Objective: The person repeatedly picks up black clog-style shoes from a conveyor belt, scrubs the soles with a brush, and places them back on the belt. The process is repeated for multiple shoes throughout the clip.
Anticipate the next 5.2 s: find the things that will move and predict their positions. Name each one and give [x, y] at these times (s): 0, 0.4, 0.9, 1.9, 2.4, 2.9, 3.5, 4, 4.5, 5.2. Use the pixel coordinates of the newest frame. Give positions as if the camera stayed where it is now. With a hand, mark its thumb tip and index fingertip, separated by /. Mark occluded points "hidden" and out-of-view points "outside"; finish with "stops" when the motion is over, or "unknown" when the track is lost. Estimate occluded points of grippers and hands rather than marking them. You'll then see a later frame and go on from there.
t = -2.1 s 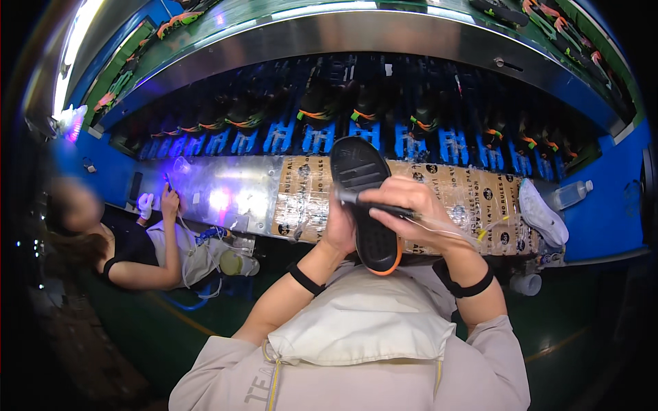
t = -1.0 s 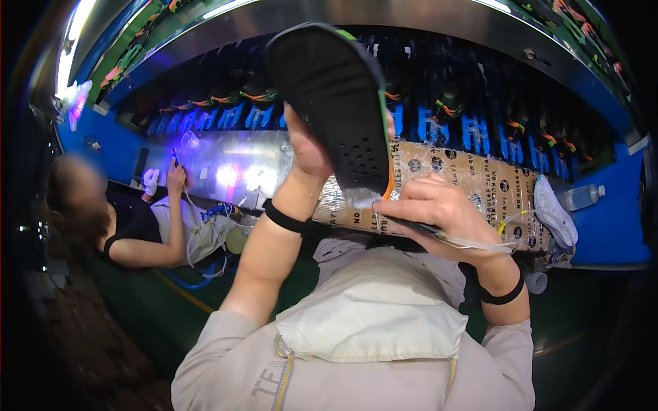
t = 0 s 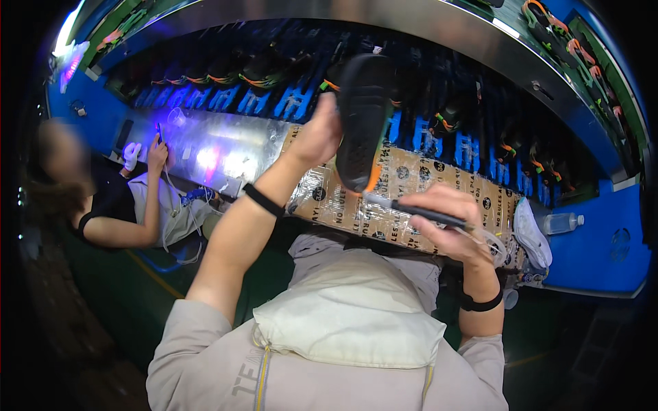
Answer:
black shoe sole with orange and green trim: [364, 123] [339, 205] [381, 186] [370, 174] [362, 161] [347, 139] [343, 118] [417, 128] [424, 160] [391, 175]
black-handled brush with clear tube: [413, 210] [435, 196] [405, 173] [375, 195] [379, 198] [378, 211] [385, 249] [398, 230] [403, 229] [426, 198]
left hand: [327, 89]/[368, 97] [313, 180]/[351, 197] [351, 177]/[385, 176] [335, 168]/[380, 161] [323, 156]/[369, 151] [306, 135]/[366, 128] [289, 111]/[367, 103] [369, 99]/[413, 118] [411, 126]/[425, 141] [366, 150]/[399, 162]
right hand: [412, 218]/[406, 199] [428, 197]/[427, 187] [399, 172]/[404, 157] [376, 194]/[374, 174] [371, 203]/[366, 184] [370, 229]/[361, 209] [380, 260]/[367, 241] [396, 243]/[386, 225] [400, 246]/[388, 228] [421, 207]/[422, 186]

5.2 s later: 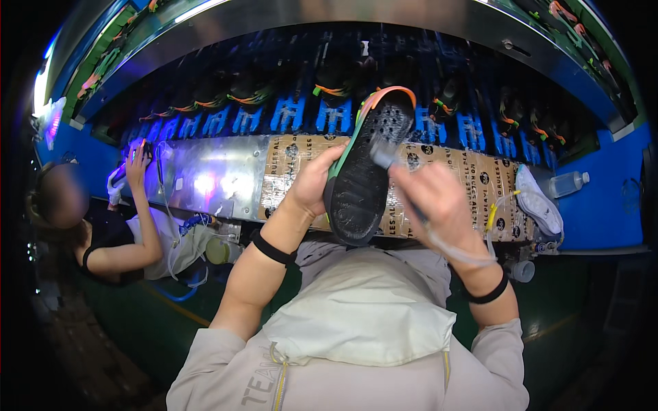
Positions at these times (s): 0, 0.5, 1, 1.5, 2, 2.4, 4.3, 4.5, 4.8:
black shoe sole with orange and green trim: [368, 166] [360, 168] [287, 158] [349, 53] outside outside outside stops
black shoe sole with orange and green trim: hidden hidden hidden hidden hidden hidden [140, 29] [108, 55] [151, 68]
black-handled brush with clear tube: [405, 183] [378, 213] [421, 163] [428, 165] [426, 165] [429, 167] [421, 176] [415, 171] [425, 170]
left hand: [340, 146]/[377, 151] [334, 155]/[373, 158] [264, 170]/[296, 149] [262, 38]/[356, 36] outside outside unknown
right hand: [403, 193]/[396, 171] [376, 229]/[363, 204] [417, 171]/[418, 149] [428, 172]/[428, 157] [424, 172]/[424, 158] [426, 171]/[427, 158] [416, 181]/[422, 162] [410, 176]/[415, 160] [421, 172]/[424, 163]

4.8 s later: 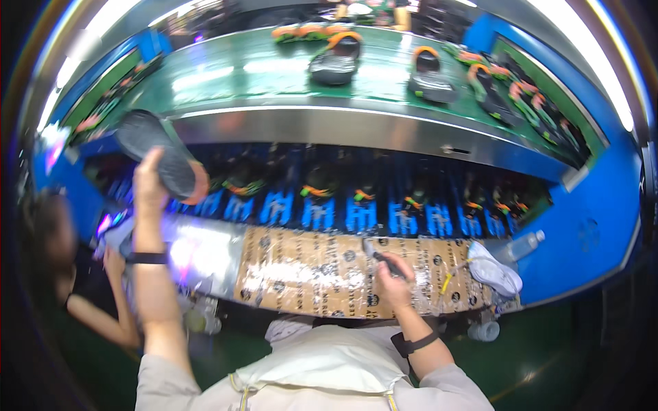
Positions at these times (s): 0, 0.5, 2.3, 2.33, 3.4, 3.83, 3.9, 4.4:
black shoe sole with orange and green trim: [162, 156] [313, 268] [329, 280] [327, 280] [264, 237] [273, 227] [287, 223] [354, 235]
black-handled brush with clear tube: [385, 261] [363, 262] [329, 264] [327, 269] [310, 305] [318, 295] [313, 294] [321, 290]
left hand: [159, 150]/[167, 148] [270, 255]/[316, 248] [288, 260]/[326, 252] [287, 261]/[325, 252] [224, 232]/[283, 223] [214, 227]/[288, 210] [227, 216]/[291, 200] [331, 213]/[339, 240]
right hand: [381, 264]/[384, 255] [355, 263]/[352, 254] [326, 271]/[322, 254] [324, 275]/[318, 260] [309, 314]/[300, 300] [314, 307]/[308, 289] stops

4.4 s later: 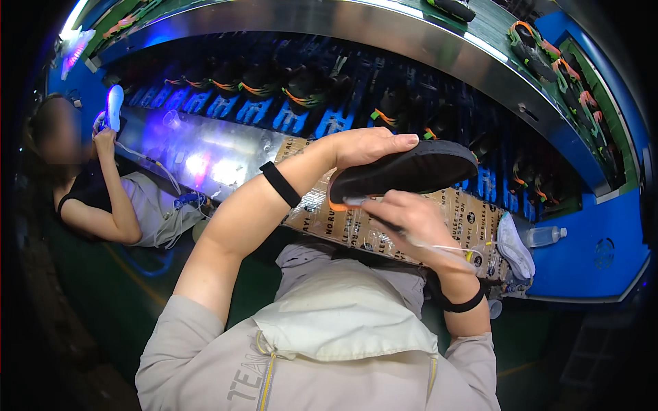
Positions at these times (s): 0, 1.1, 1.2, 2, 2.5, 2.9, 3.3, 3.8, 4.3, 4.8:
black shoe sole with orange and green trim: [403, 173] [356, 195] [357, 194] [364, 187] [352, 176] [349, 169] [346, 158] [336, 139] [343, 122] [403, 148]
black-handled brush with clear tube: [382, 214] [407, 176] [408, 173] [404, 171] [365, 189] [384, 176] [368, 206] [371, 218] [383, 225] [392, 229]
left hand: [412, 135]/[404, 168] [329, 196]/[366, 199] [330, 196]/[368, 199] [332, 182]/[376, 179] [325, 175]/[366, 170] [320, 172]/[364, 165] [310, 164]/[357, 160] [295, 153]/[365, 153] [299, 128]/[371, 137] [356, 125]/[390, 140]
right hand: [372, 228]/[366, 210] [396, 172]/[396, 167] [396, 169]/[396, 164] [392, 173]/[401, 155] [365, 188]/[369, 167] [369, 193]/[372, 172] [362, 209]/[362, 190] [363, 236]/[357, 220] [373, 251]/[366, 232] [385, 252]/[375, 234]

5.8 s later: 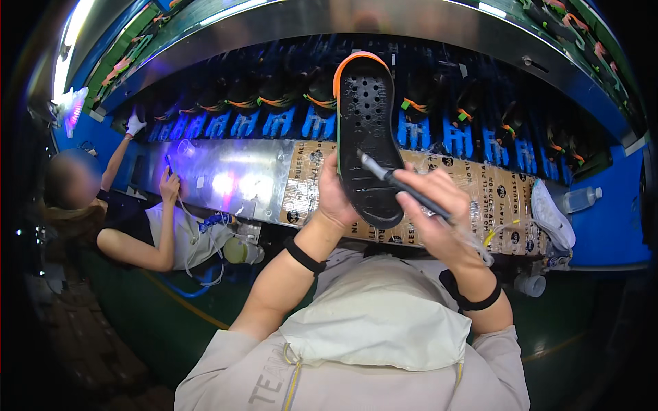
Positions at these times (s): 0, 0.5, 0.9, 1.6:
black shoe sole with orange and green trim: [367, 141] [376, 158] [381, 163] [374, 166]
black-handled brush with clear tube: [405, 187] [403, 146] [404, 140] [393, 202]
left hand: [327, 144]/[381, 136] [338, 157]/[384, 145] [340, 168]/[392, 155] [337, 169]/[382, 163]
right hand: [397, 206]/[396, 183] [394, 161]/[395, 131] [407, 157]/[399, 124] [394, 219]/[386, 194]

